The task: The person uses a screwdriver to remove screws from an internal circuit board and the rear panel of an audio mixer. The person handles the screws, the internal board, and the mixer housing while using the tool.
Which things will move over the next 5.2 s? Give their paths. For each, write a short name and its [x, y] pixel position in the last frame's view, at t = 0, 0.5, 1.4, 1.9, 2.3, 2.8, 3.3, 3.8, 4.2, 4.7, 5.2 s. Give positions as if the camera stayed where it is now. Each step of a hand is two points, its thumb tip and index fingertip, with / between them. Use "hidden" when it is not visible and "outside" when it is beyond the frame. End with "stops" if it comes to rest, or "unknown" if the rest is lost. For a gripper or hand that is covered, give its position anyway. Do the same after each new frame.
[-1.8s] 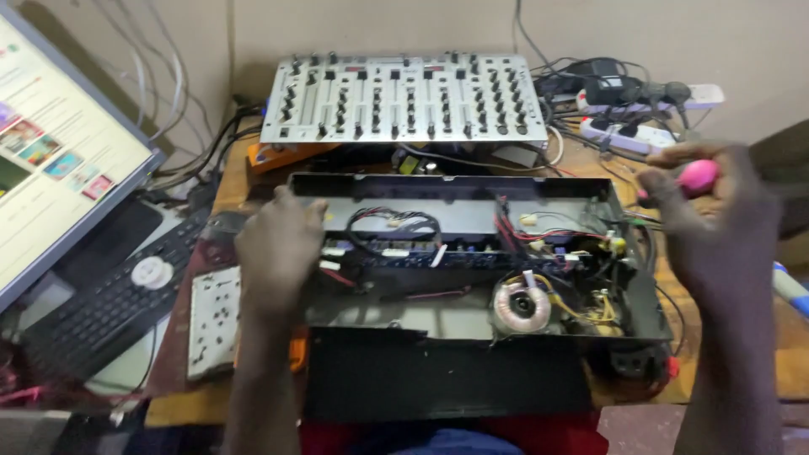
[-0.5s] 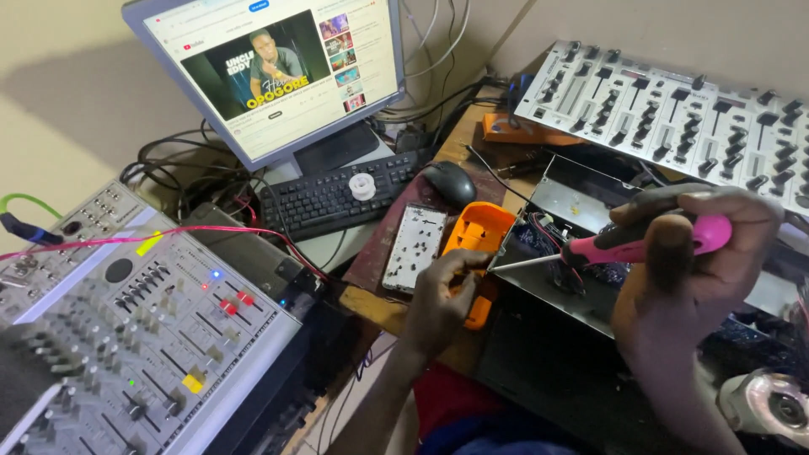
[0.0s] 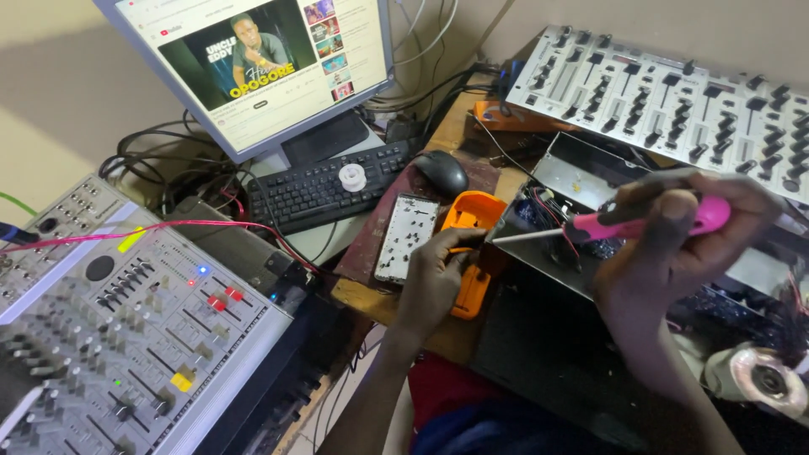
pink-handled screwdriver: [604, 225] [599, 218] [598, 207] [647, 213] outside outside outside outside outside outside outside
small screw: hidden hidden hidden hidden [589, 241] [650, 267] [692, 280] outside outside hidden hidden
left hand: [471, 256]/[486, 231] [448, 262]/[457, 241] [414, 218]/[417, 202] [406, 200]/[406, 199] [580, 252]/[591, 231] [642, 282]/[649, 224] [679, 292]/[701, 236] [728, 335]/[762, 264] outside [808, 387]/outside outside
right hand: [684, 195]/[698, 190] [669, 184]/[683, 173] [672, 158]/[683, 155] [727, 159]/[769, 157] outside outside outside outside outside outside outside

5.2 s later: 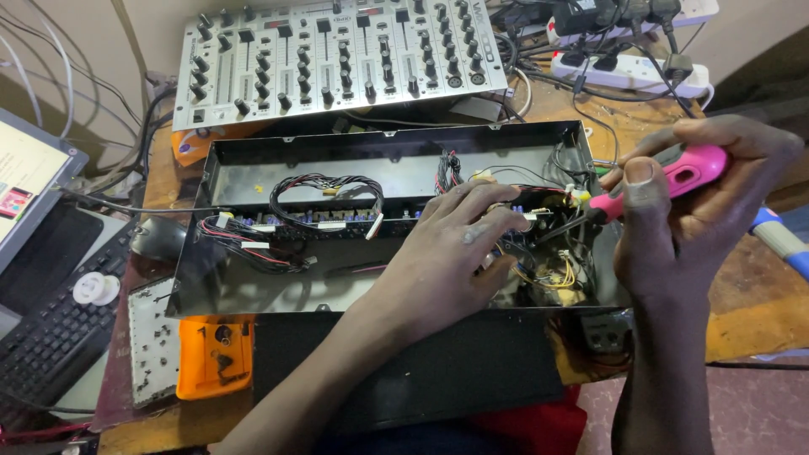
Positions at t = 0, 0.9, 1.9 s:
pink-handled screwdriver: [617, 200] [608, 183] [615, 165]
left hand: [512, 260]/[522, 227] [544, 228]/[597, 188] [569, 214]/[575, 154]
right hand: [647, 157]/[693, 141] [634, 190]/[616, 140] [553, 139]/[650, 128]

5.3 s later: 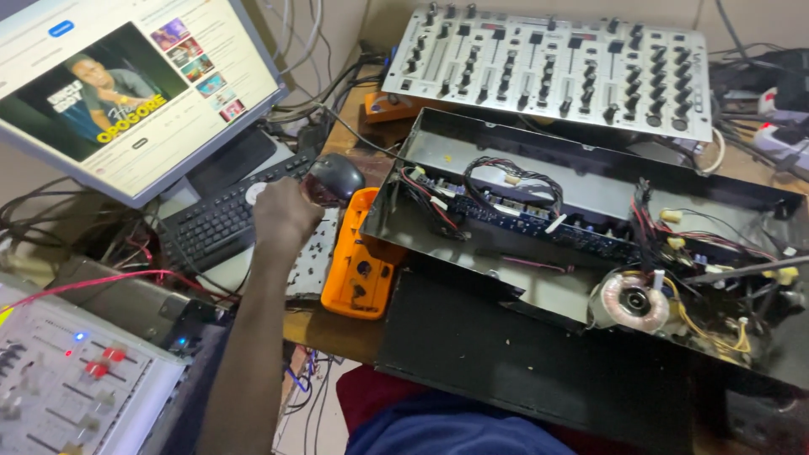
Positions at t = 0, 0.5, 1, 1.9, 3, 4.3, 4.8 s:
small screw: hidden hidden hidden [683, 240] [740, 300] hidden hidden
left hand: [310, 212]/[312, 220] [466, 355]/[471, 355] [588, 395]/[584, 388] [666, 242]/[680, 230] [721, 298]/[726, 287] [658, 337]/[668, 319] [740, 339]/[749, 300]

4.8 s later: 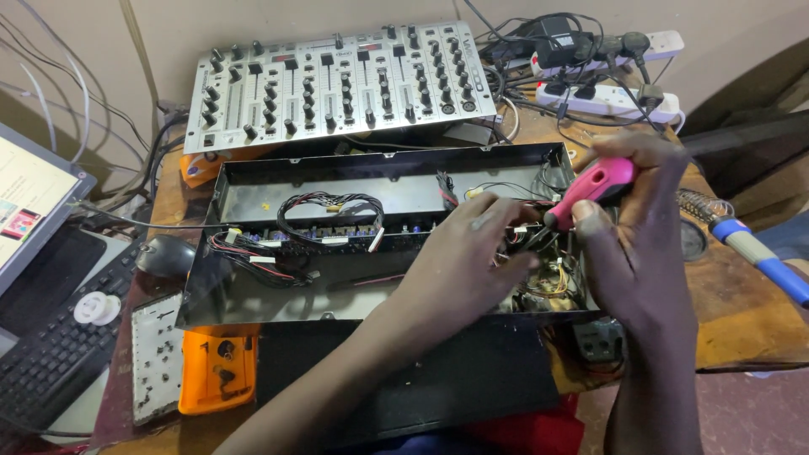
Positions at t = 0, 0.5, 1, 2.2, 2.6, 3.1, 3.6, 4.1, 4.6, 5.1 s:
pink-handled screwdriver: [571, 202] [576, 181] [570, 181] [554, 193] [567, 180] [564, 189] [560, 197] [607, 207] [610, 204] [724, 210]
left hand: [534, 258]/[531, 225] [546, 230]/[570, 206] [555, 223]/[559, 202] [545, 241]/[545, 196] [546, 226]/[542, 194] [508, 234]/[526, 191] [419, 375]/[427, 382] [458, 390]/[460, 379] [541, 223]/[547, 213] [501, 183]/[517, 167]
right hand: [587, 206]/[602, 154] [566, 194]/[585, 139] [577, 178]/[551, 152] [564, 203]/[547, 153] [551, 190]/[572, 151] [528, 165]/[593, 151] [535, 188]/[587, 158] [550, 191]/[621, 153] [559, 205]/[617, 169] outside

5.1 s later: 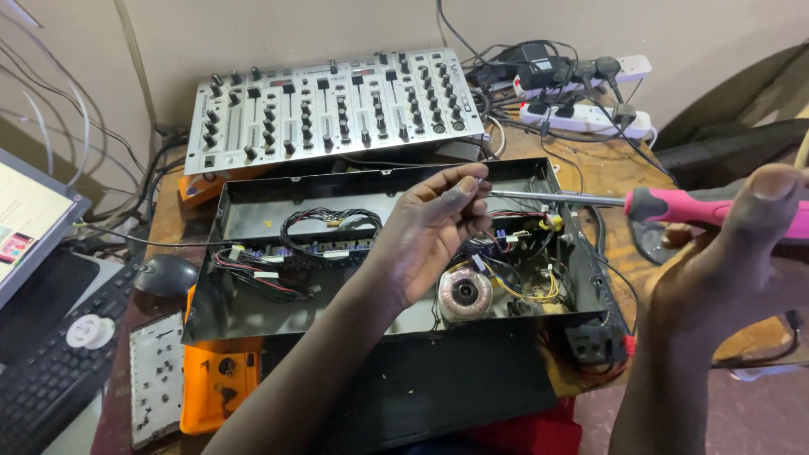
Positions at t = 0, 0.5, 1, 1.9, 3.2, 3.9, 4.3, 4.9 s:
pink-handled screwdriver: [664, 206] [659, 201] [659, 200] [663, 206] [576, 235] [547, 234] [524, 209] [535, 210]
small screw: [488, 192] [488, 180] [489, 183] [509, 218] hidden hidden hidden hidden
left hand: [470, 188]/[484, 174] [474, 186]/[488, 171] [478, 183]/[496, 175] [502, 222]/[517, 213] [459, 278]/[477, 271] [516, 274]/[511, 238] [511, 263]/[521, 225] [510, 259]/[524, 235]
right hand: [777, 177]/[748, 208] [772, 184]/[732, 219] [764, 177]/[728, 213] [763, 159]/[723, 204] [583, 196]/[628, 198] [580, 212]/[577, 194] [492, 223]/[506, 182] [483, 218]/[507, 190]

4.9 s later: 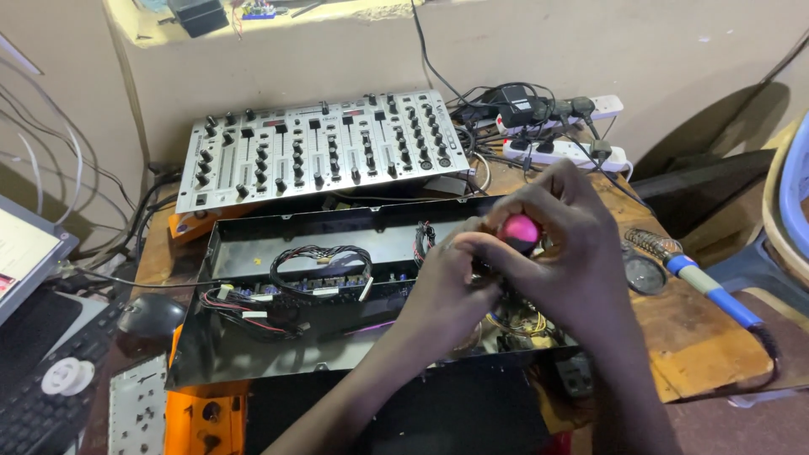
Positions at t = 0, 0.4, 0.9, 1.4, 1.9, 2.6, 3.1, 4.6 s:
pink-handled screwdriver: [517, 234] [525, 231] [521, 237] [513, 235] [521, 231] [524, 231] [518, 246] [537, 239]
left hand: [498, 280]/[509, 258] [522, 286]/[516, 250] [512, 281]/[516, 239] [493, 278]/[511, 227] [499, 272]/[518, 230] [522, 275]/[526, 237] [513, 289]/[529, 242] [518, 280]/[517, 261]
right hand: [471, 243]/[491, 217] [489, 233]/[530, 217] [502, 241]/[523, 206] [522, 246]/[510, 202] [531, 244]/[505, 214] [515, 239]/[523, 201] [507, 249]/[533, 215] [491, 244]/[513, 211]

